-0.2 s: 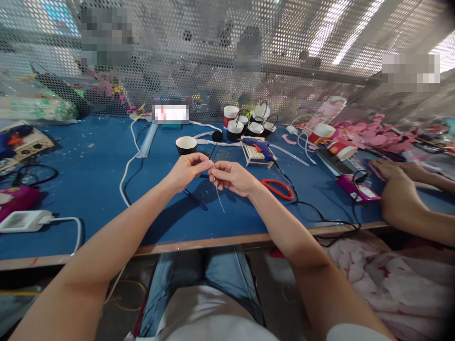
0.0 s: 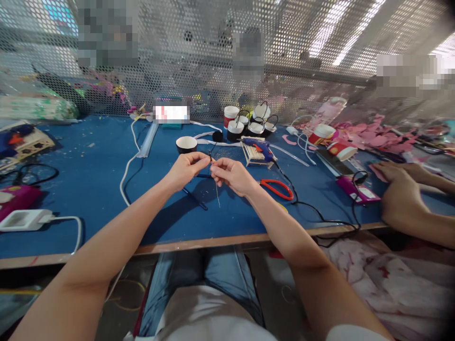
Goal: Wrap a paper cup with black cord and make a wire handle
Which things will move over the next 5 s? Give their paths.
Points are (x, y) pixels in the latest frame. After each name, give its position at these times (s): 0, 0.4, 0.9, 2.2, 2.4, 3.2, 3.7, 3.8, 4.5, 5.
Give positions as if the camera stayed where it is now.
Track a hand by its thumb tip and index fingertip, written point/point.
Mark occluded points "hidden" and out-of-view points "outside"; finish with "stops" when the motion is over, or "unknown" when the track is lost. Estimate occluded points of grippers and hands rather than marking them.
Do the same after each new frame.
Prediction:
thin metal wire: (216, 188) (217, 185) (218, 190) (213, 200) (212, 196) (208, 195) stops
left hand: (212, 160)/(212, 165) (214, 164)/(209, 164) (214, 164)/(207, 168) (221, 178)/(218, 181) (221, 176)/(216, 181) (219, 177)/(216, 178) (216, 175)/(214, 177) (216, 174)/(212, 177) (219, 176)/(212, 180) (219, 177)/(213, 181)

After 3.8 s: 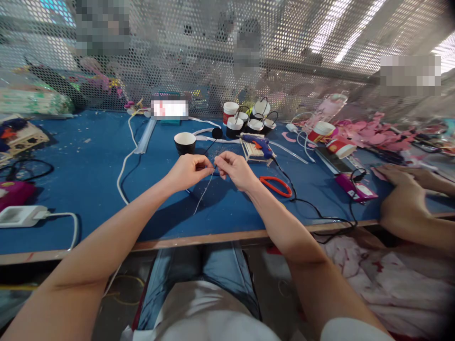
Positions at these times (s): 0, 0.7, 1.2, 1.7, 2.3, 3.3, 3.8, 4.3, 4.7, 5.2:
thin metal wire: (205, 190) (207, 190) (204, 189) (202, 186) (203, 184) (202, 184) (201, 184) stops

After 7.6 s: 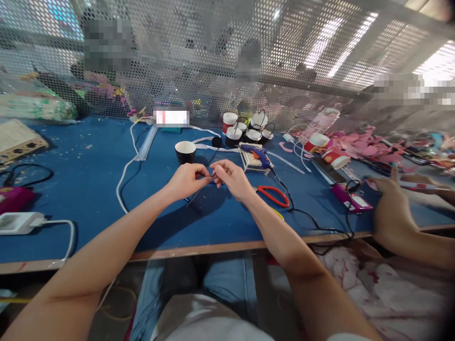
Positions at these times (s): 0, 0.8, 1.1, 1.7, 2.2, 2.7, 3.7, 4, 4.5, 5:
right hand: (214, 168)/(214, 172) (210, 171)/(218, 178) (210, 173)/(214, 175) (210, 172)/(216, 178) (211, 172)/(217, 177) (211, 171)/(217, 176) (216, 165)/(224, 171) (213, 169)/(218, 175) stops

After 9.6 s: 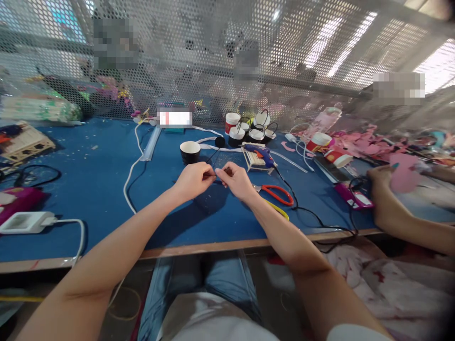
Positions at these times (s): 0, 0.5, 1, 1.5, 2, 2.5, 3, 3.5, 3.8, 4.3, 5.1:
left hand: (214, 177)/(212, 181) (215, 177)/(213, 181) (218, 177)/(212, 182) (218, 177)/(214, 181) (215, 177)/(215, 179) (219, 180)/(213, 184) (220, 181)/(215, 184) (220, 180)/(214, 181) (224, 179)/(217, 181) (222, 178)/(215, 181) (219, 178)/(214, 182)

